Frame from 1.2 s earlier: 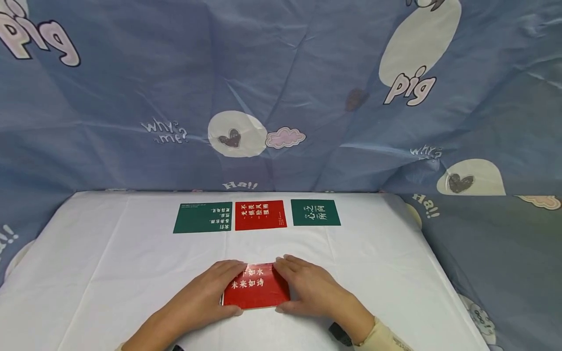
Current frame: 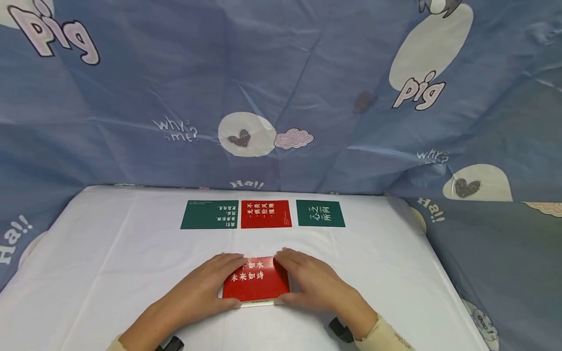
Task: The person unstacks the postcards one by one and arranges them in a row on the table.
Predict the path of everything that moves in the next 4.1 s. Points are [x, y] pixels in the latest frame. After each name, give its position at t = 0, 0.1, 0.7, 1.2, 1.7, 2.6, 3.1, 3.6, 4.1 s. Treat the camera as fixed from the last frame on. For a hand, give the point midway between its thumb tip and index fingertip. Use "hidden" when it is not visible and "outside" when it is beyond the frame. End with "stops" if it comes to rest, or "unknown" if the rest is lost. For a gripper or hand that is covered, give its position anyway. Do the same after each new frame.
red postcard with two lines of white characters: [256, 279] [254, 276] [226, 263] [204, 257] [201, 250] stops
left hand: [238, 283] [235, 281] [209, 267] [189, 261] [185, 253] [187, 254] [188, 253] [200, 254] [235, 282]
right hand: [270, 278] [268, 276] [241, 261] [220, 255] [215, 250] [216, 253] [217, 251] [234, 252] [254, 285]

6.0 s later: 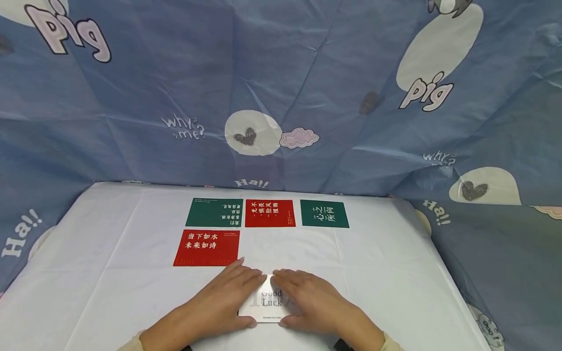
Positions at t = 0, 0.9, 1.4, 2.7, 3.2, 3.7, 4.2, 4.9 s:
white Good Luck postcard: [270, 298] [272, 279] [271, 264] [269, 248] stops
left hand: [255, 299] [254, 283] [256, 266] [253, 248] [252, 248] [251, 249] [253, 249] [252, 256]
right hand: [271, 299] [280, 279] [280, 264] [275, 248] [274, 248] [274, 249] [276, 249] [278, 252]

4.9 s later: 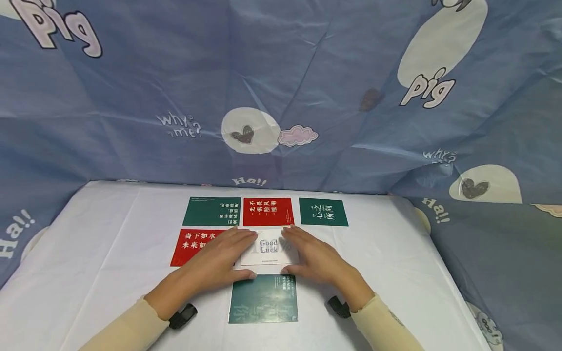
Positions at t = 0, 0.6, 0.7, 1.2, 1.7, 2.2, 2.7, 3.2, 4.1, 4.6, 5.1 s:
dark green postcard with faint outlined characters: [263, 297] [263, 297] [263, 297] [264, 298] [265, 297] [265, 297] [265, 297] [265, 298] [277, 293] [291, 287] [307, 278]
left hand: [250, 256] [252, 300] [252, 306] [252, 302] [253, 300] [252, 300] [252, 300] [254, 302] [263, 296] [272, 290] [289, 278]
right hand: [277, 252] [274, 290] [273, 297] [273, 301] [271, 301] [270, 299] [268, 298] [271, 300] [282, 293] [298, 288] [315, 278]

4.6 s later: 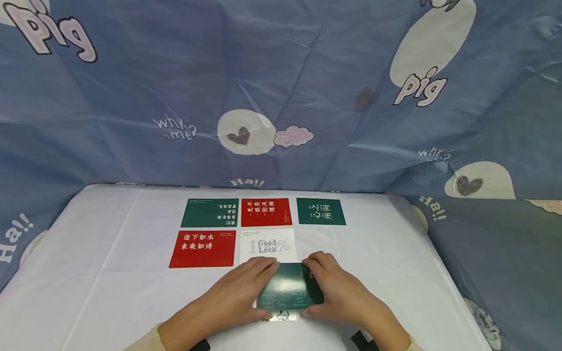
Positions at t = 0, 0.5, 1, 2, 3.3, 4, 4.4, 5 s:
dark green postcard with faint outlined characters: [289, 287] [305, 277] [322, 258] [327, 246] stops
white postcard with green calligraphy: [274, 316] [274, 316] [274, 316] [274, 316] [274, 316] [274, 316] [274, 316] [266, 293]
left hand: [270, 289] [287, 277] [305, 259] [310, 247] [307, 252] [277, 274] [248, 302] [242, 297]
right hand: [296, 287] [313, 277] [329, 259] [333, 245] [331, 246] [310, 266] [288, 290] [279, 297]

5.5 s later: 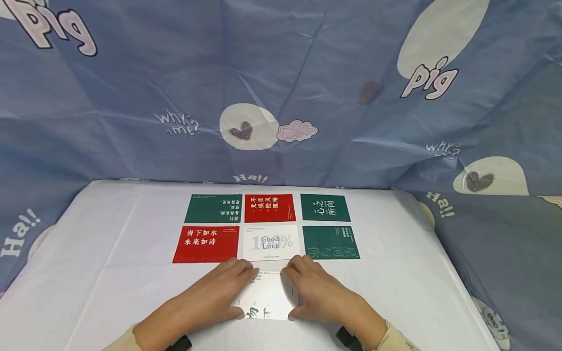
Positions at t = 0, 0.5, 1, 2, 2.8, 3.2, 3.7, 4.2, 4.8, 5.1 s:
white postcard with green calligraphy: [266, 295] [266, 296] [264, 296] [265, 295] [265, 275] [268, 275] [270, 277] [269, 286] [268, 295] [265, 296]
left hand: [246, 292] [244, 292] [245, 293] [247, 295] [247, 290] [250, 288] [251, 301] [252, 322] [247, 301] [244, 295]

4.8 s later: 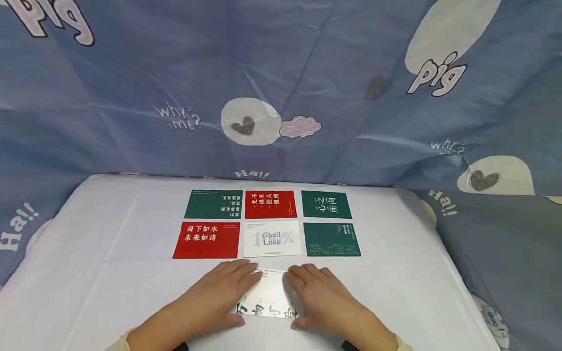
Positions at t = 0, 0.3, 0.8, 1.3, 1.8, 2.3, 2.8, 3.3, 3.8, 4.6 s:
white postcard with green calligraphy: [269, 292] [266, 293] [267, 295] [267, 295] [266, 294] [265, 295] [261, 296] [236, 297] [210, 297] [192, 292]
left hand: [248, 299] [245, 293] [247, 292] [247, 291] [247, 292] [245, 293] [237, 294] [211, 301] [184, 301] [168, 296]
right hand: [282, 299] [284, 297] [284, 297] [284, 297] [286, 299] [288, 297] [283, 296] [257, 296] [232, 293] [216, 294]

